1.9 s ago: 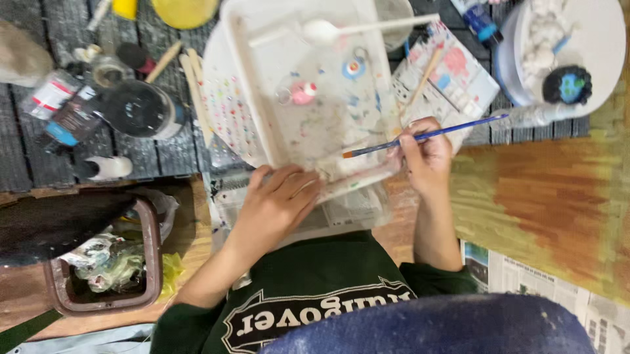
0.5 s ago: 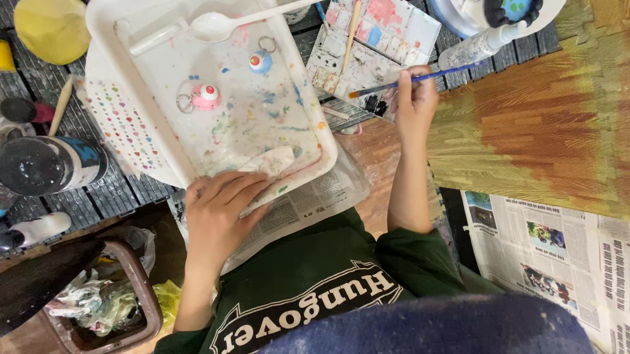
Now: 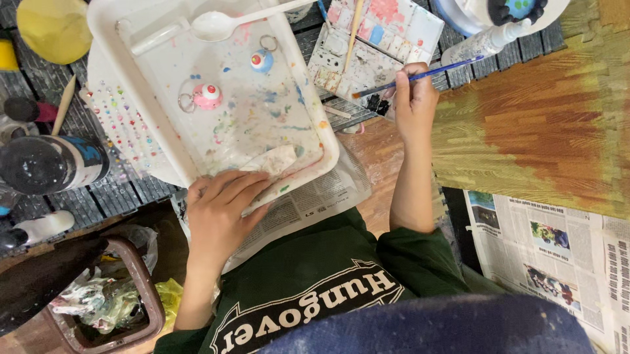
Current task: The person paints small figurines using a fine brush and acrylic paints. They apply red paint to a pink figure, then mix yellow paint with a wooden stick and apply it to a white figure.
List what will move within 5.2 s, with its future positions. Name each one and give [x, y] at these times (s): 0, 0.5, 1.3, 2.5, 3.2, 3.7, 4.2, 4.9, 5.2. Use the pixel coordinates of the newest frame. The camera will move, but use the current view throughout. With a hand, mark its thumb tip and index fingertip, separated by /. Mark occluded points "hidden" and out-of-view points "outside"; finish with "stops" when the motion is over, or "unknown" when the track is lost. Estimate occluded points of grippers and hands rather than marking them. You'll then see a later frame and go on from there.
blue-handled paintbrush: [417, 77] [384, 67] [318, 75] [317, 80] [306, 93] [307, 94] [305, 93] [310, 78] [310, 78]
left hand: [266, 204]/[262, 183] [212, 143]/[204, 130] [200, 100]/[192, 91] [203, 103]/[195, 96] [194, 98]/[187, 91] [195, 99]/[188, 92] [198, 101]/[191, 92] [204, 100]/[194, 94] [206, 100]/[195, 92]
right hand: [399, 73]/[400, 77] [379, 63]/[379, 64] [300, 76]/[305, 72] [299, 84]/[304, 78] [289, 100]/[291, 91] [291, 101]/[290, 89] [290, 100]/[288, 90] [301, 82]/[302, 76] [298, 81]/[301, 75]

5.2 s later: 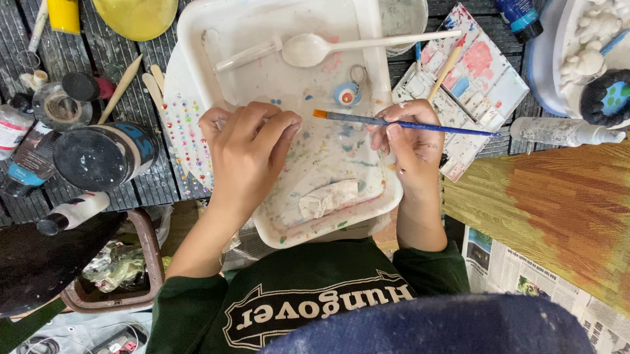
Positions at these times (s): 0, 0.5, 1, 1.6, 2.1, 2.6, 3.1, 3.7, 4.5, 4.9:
blue-handled paintbrush: [406, 125] [404, 125] [402, 127] [401, 128] [401, 129] [398, 130] [399, 130] [397, 133] [516, 153] [486, 135]
left hand: [297, 127]/[292, 121] [289, 133]/[290, 126] [288, 140]/[294, 129] [285, 139]/[292, 127] [287, 137]/[288, 127] [292, 140]/[293, 131] [287, 136]/[293, 128] [279, 139]/[283, 127] [289, 133]/[286, 121] [286, 133]/[282, 116]
right hand: [392, 124]/[395, 117] [389, 126]/[393, 117] [386, 128]/[390, 121] [386, 128]/[389, 121] [384, 129]/[388, 122] [380, 131]/[384, 123] [379, 132]/[384, 124] [378, 135]/[381, 126] [501, 144]/[501, 147] [472, 130]/[471, 130]

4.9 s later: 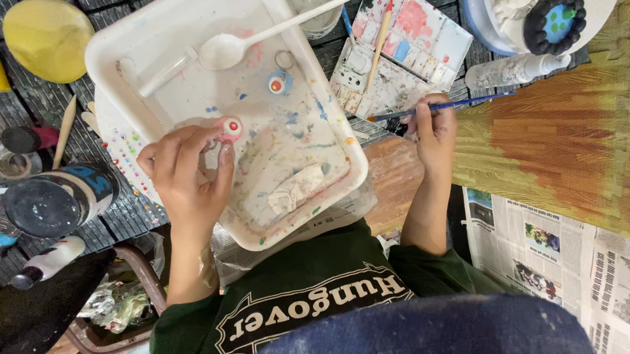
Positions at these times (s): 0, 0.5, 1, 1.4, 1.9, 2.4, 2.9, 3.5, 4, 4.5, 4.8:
blue-handled paintbrush: [438, 106] [441, 94] [448, 101] [444, 116] [348, 136] [328, 152] [333, 152] stops
right hand: [423, 105]/[423, 105] [421, 94]/[419, 96] [425, 98]/[424, 101] [422, 108]/[420, 110] [320, 138]/[328, 126] [304, 147]/[308, 143] [311, 147]/[312, 144] [308, 144]/[311, 137] [313, 142]/[311, 139] stops

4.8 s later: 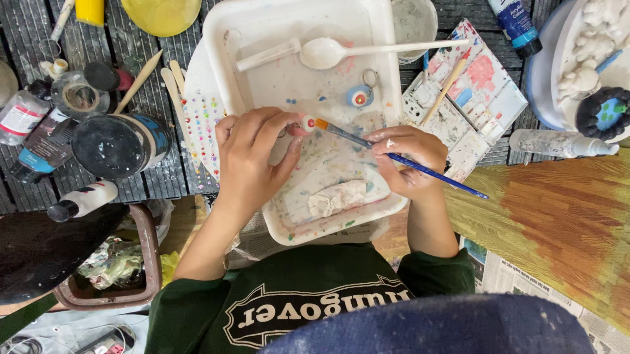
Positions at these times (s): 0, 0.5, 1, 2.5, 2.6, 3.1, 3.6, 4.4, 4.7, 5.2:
blue-handled paintbrush: [401, 159] [399, 159] [398, 157] [402, 158] [402, 157] [431, 151] [435, 163] [438, 180] [426, 190] [355, 184]
pink eyeball keychain figure: [301, 126] [301, 126] [301, 125] [301, 124] [301, 125] [300, 122] [292, 112] stops
paint-stained white plastic tray: [305, 116] [305, 116] [305, 116] [305, 116] [305, 116] [305, 116] [318, 122] [294, 127] [308, 124] [303, 112]
left hand: [297, 140]/[295, 117] [296, 139]/[295, 117] [297, 139]/[294, 116] [297, 139]/[296, 117] [298, 139]/[297, 119] [277, 138]/[281, 129] [238, 199]/[230, 201] [251, 221]/[244, 219] [249, 225]/[244, 226] [281, 227]/[275, 215]
right hand: [378, 149]/[382, 148] [377, 148]/[381, 146] [375, 149]/[378, 146] [380, 146]/[382, 145] [380, 145]/[384, 143] [414, 144]/[422, 136] [441, 161]/[435, 155] [444, 178]/[444, 175] [427, 193]/[429, 183] [359, 185]/[359, 175]

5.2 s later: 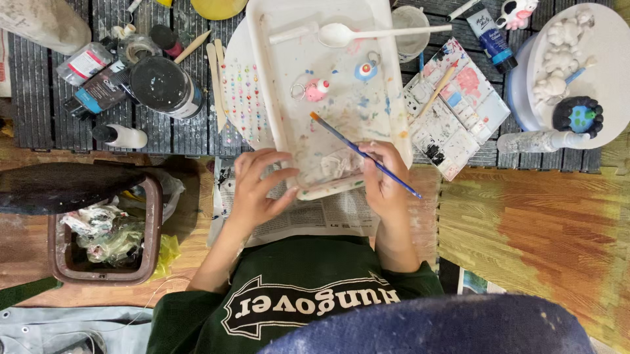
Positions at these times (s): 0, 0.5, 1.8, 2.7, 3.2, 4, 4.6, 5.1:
blue-handled paintbrush: [366, 156] [370, 138] [487, 167] [497, 168] [482, 163] [484, 163] [481, 160] [473, 157]
paint-stained white plastic tray: [329, 92] [331, 90] [336, 88] [326, 96] [308, 97] [327, 96] [336, 89] [336, 89]
left hand: [298, 187]/[295, 172] [305, 192]/[305, 175] [292, 177]/[294, 164] [243, 147]/[234, 136] [247, 160]/[240, 148] [241, 164]/[236, 156] [249, 168]/[246, 166] [262, 174]/[248, 178]
right hand: [369, 158]/[369, 147] [372, 140]/[367, 133] [507, 182]/[499, 174] [506, 182]/[505, 178] [498, 181]/[491, 176] [501, 182]/[497, 173] [495, 177]/[492, 170] [489, 173]/[485, 167]

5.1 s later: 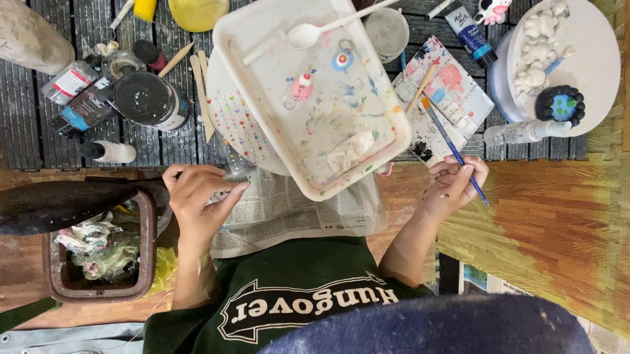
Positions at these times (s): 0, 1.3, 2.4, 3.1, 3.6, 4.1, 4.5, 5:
blue-handled paintbrush: [456, 152] [364, 60] [489, 148] [457, 121] [451, 118] [455, 121] [464, 125] [446, 140]
left hand: [246, 183]/[232, 188] [221, 173]/[216, 167] [347, 208]/[352, 195] [339, 205]/[344, 192] stops
right hand: [472, 167]/[468, 162] [393, 63]/[384, 59] [519, 142]/[508, 144] [481, 103]/[472, 103] [474, 99]/[469, 93] [474, 105]/[472, 104] [465, 115]/[467, 120] [440, 129]/[446, 135]

